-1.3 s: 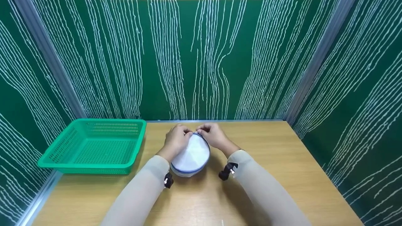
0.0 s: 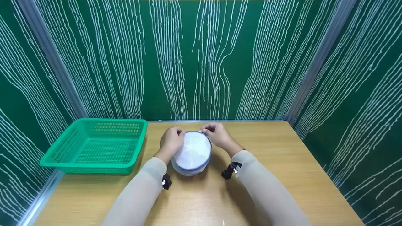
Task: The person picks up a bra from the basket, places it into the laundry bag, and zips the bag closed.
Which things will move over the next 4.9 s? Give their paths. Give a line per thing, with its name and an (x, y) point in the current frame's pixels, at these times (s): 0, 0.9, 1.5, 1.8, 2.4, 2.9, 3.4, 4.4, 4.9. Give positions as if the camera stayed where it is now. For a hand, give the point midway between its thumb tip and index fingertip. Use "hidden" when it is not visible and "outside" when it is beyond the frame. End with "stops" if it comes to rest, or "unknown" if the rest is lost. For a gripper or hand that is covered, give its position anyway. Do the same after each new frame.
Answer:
left hand: (192, 131) (199, 130) (200, 131) (196, 132) (191, 133) (187, 136) (195, 131) (200, 132) (196, 132)

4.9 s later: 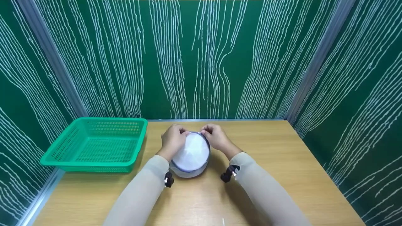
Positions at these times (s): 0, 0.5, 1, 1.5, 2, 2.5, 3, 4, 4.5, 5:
left hand: (196, 131) (193, 131) (188, 132) (191, 130) (201, 131) (197, 130) (190, 131) (199, 131) (197, 132) unknown

